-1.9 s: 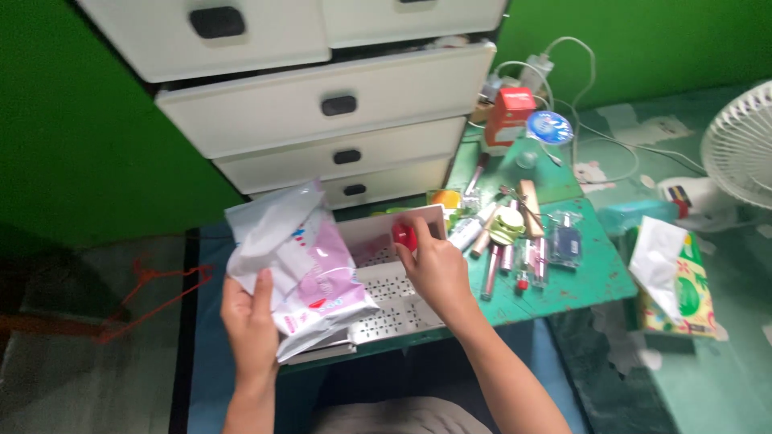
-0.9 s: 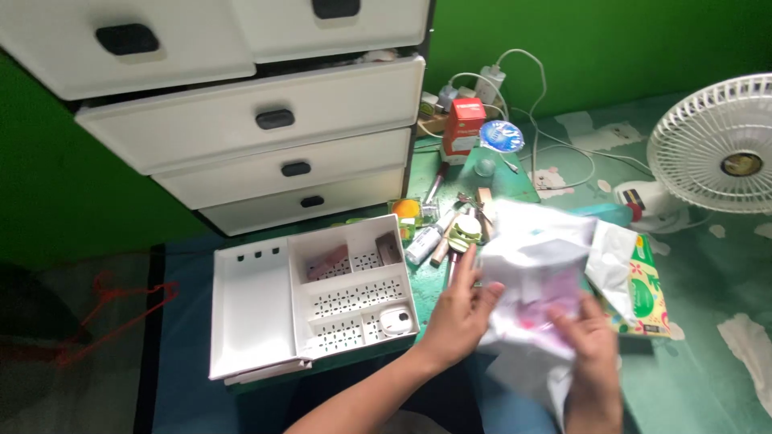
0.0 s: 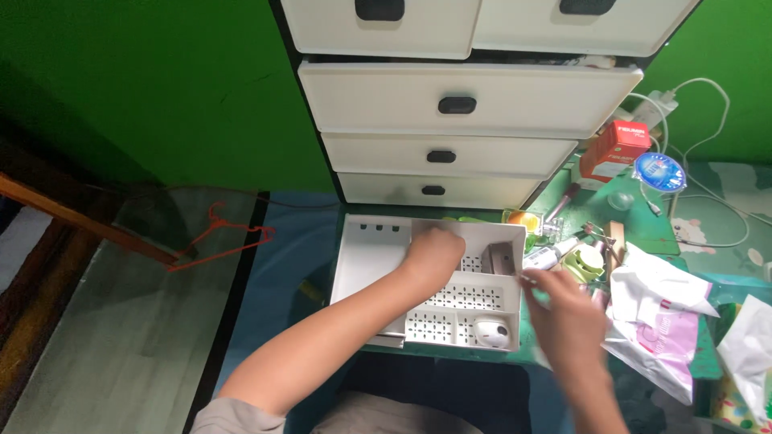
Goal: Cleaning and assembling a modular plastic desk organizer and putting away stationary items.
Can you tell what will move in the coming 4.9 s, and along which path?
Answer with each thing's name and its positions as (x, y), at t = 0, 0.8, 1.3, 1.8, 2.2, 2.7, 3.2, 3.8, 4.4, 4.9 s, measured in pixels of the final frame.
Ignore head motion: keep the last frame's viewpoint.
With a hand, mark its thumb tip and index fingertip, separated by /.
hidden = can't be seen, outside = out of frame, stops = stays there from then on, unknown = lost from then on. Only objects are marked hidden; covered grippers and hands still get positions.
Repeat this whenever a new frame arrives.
small brown and red box: (498, 258) hidden hidden (554, 282) (577, 344) (580, 333) (582, 342) (582, 341) (580, 336) (578, 332)
pink cosmetic tube: hidden hidden (493, 203) (543, 180) (538, 234) (534, 285) (530, 324) stops
small round white gadget: (491, 332) (491, 332) (491, 332) (491, 332) (491, 332) (493, 331) (494, 330) (497, 337) (641, 340) (652, 315)
white wet wipe: (542, 350) (530, 314) (536, 319) (567, 333) (596, 404) (591, 396) (589, 408) (582, 399) (636, 417) (653, 416)
left hand: (447, 259)/(448, 259) (459, 247)/(449, 237) (503, 220)/(484, 201) (562, 201)/(538, 177) (554, 307)/(556, 291) (551, 283)/(552, 274) (486, 353)/(490, 344) (502, 356)/(502, 331) (623, 379)/(630, 319) (624, 402)/(621, 352)
right hand: (524, 286)/(527, 277) (491, 254)/(491, 255) (492, 256)/(498, 251) (583, 286)/(599, 283) (601, 345)/(613, 339) (614, 333)/(620, 328) (614, 338)/(617, 331) (608, 340)/(622, 333) (652, 367)/(672, 342) (654, 350)/(697, 326)

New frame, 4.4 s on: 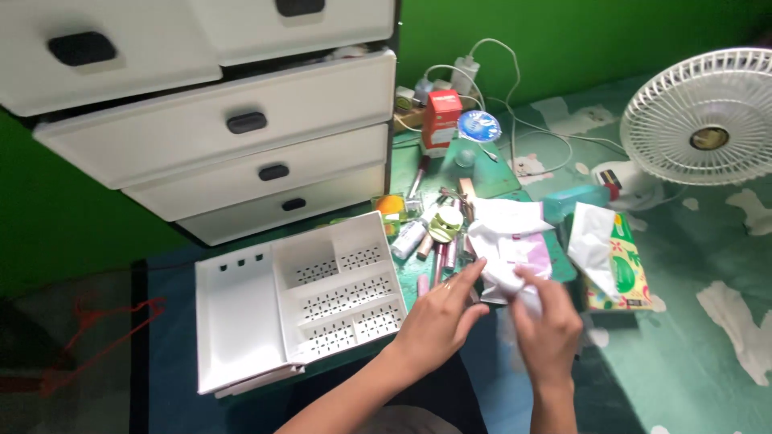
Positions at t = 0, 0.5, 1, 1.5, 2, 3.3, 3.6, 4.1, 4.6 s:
small round white gadget: (501, 277) (511, 251) stops
white wet wipe: (511, 344) (527, 336) (348, 359) hidden hidden hidden (330, 226) (348, 229) (326, 228)
white plastic desk organizer: (299, 304) (299, 304) (299, 304) (306, 279) (312, 282) (310, 287) (301, 293) stops
left hand: (489, 316)/(482, 263) (494, 336)/(482, 294) (327, 343)/(323, 329) (199, 280)/(189, 257) (212, 290)/(204, 259) (217, 300)/(202, 263) (234, 283)/(214, 248) (288, 289)/(279, 254) (287, 289)/(279, 256)
right hand: (515, 296)/(521, 271) (516, 281)/(539, 250) (376, 323)/(371, 299) (237, 293)/(229, 274) (279, 287)/(272, 285) (253, 257)/(248, 253) (328, 226)/(325, 213) (348, 229)/(349, 224) (332, 229)/(333, 224)

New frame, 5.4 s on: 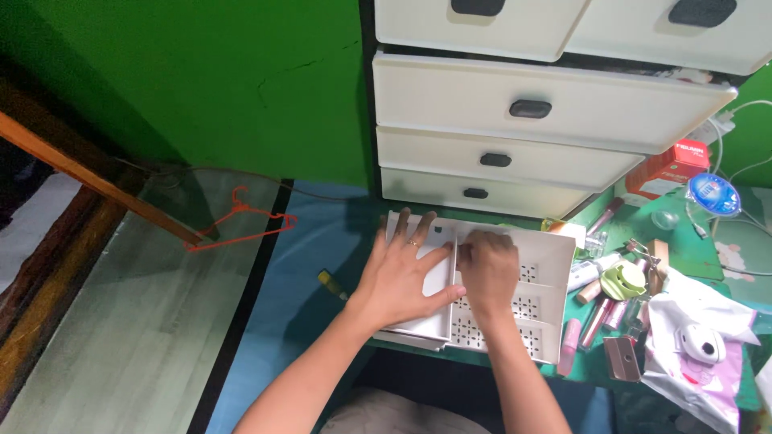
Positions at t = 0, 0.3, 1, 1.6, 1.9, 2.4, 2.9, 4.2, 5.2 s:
white wet wipe: hidden hidden hidden hidden hidden hidden (493, 233) (510, 253) (512, 240)
left hand: (462, 292)/(450, 248) (461, 292)/(451, 247) (466, 297)/(452, 247) (465, 298)/(456, 250) (464, 296)/(454, 248) (464, 296)/(456, 251) (464, 295)/(455, 250) (464, 282)/(452, 245) (465, 293)/(460, 217)
right hand: (467, 244)/(469, 242) (463, 239)/(470, 242) (466, 259)/(466, 248) (485, 263)/(477, 256) (484, 260)/(471, 250) (490, 252)/(475, 241) (491, 247)/(500, 218) (503, 260)/(511, 265) (510, 248)/(514, 246)

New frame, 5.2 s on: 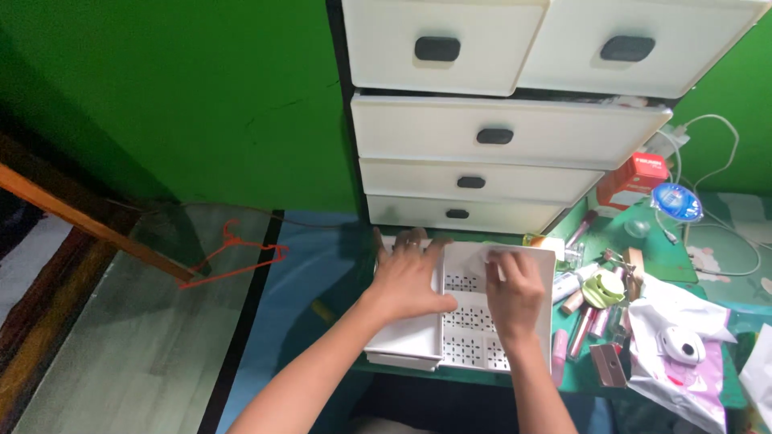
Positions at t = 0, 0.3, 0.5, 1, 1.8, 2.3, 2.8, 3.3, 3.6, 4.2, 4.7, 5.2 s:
white wet wipe: (492, 253) (473, 253) (505, 253) (511, 257) (477, 262) (484, 280) (510, 272) (499, 271) (493, 271) (480, 270) (510, 269) (548, 269)
white plastic desk organizer: (460, 305) (461, 306) (458, 305) (456, 305) (460, 311) (459, 328) (458, 321) (455, 310) (456, 309) (455, 316) stops
left hand: (452, 307)/(443, 235) (448, 312)/(444, 237) (447, 311)/(444, 238) (445, 311)/(443, 239) (449, 314)/(448, 243) (446, 319)/(431, 259) (445, 332)/(433, 259) (445, 326)/(433, 254) (445, 323)/(433, 251) (444, 329)/(437, 255) (447, 325)/(438, 253) (450, 322)/(435, 255)
right hand: (492, 261)/(494, 258) (475, 259)/(478, 256) (509, 255)/(509, 253) (509, 257)/(511, 257) (471, 266)/(478, 263) (495, 276)/(506, 271) (510, 274)/(517, 273) (467, 268)/(469, 260) (480, 265)/(485, 257) (479, 279)/(484, 240) (487, 278)/(485, 247) (553, 274)/(550, 251)

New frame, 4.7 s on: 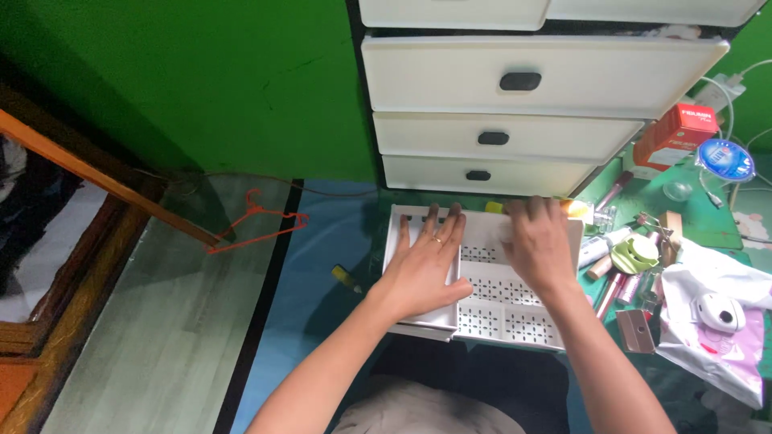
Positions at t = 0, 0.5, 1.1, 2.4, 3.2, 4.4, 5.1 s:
white wet wipe: (534, 228) (576, 225) (523, 270) (514, 270) hidden hidden (559, 278)
left hand: (466, 285)/(457, 213) (469, 281)/(454, 214) (511, 256)/(506, 252) (491, 264)/(493, 266) (505, 272)/(502, 275) (524, 271)/(524, 270) (491, 237)/(503, 195)
right hand: (509, 239)/(507, 207) (580, 231)/(578, 206) (548, 278)/(547, 270) (568, 245)/(584, 217) (576, 255)/(589, 230) (571, 257)/(587, 225) (559, 305)/(560, 283)

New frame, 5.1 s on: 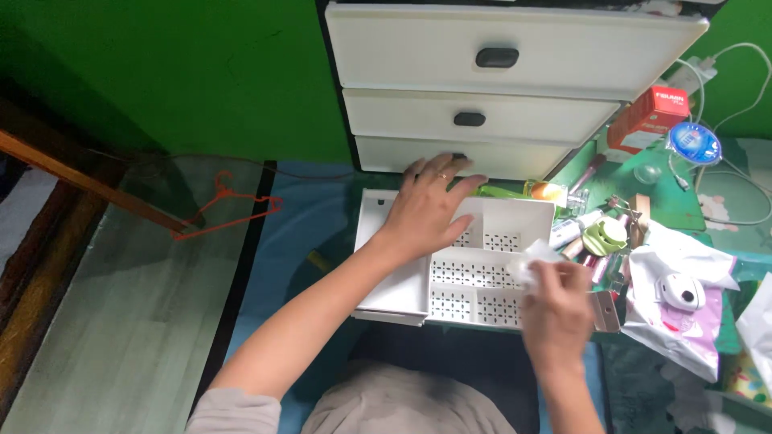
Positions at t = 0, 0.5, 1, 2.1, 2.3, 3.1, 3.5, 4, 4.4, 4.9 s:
white wet wipe: (533, 260) (484, 255) hidden (483, 239) hidden hidden hidden (535, 216) hidden hidden
left hand: (467, 219)/(479, 177) (443, 242)/(473, 191) (446, 241)/(477, 193) (446, 241)/(480, 189) (442, 241)/(479, 192) (444, 241)/(481, 193) (444, 242)/(482, 193) (447, 240)/(480, 190) (450, 237)/(482, 188) (449, 245)/(483, 192)
right hand: (532, 287)/(534, 266) (478, 259)/(488, 263) (513, 258)/(517, 264) (484, 258)/(475, 245) (526, 263)/(525, 250) (503, 217)/(510, 216) (511, 217)/(513, 192) (543, 229)/(532, 209) (507, 215)/(511, 214) (501, 214)/(504, 218)

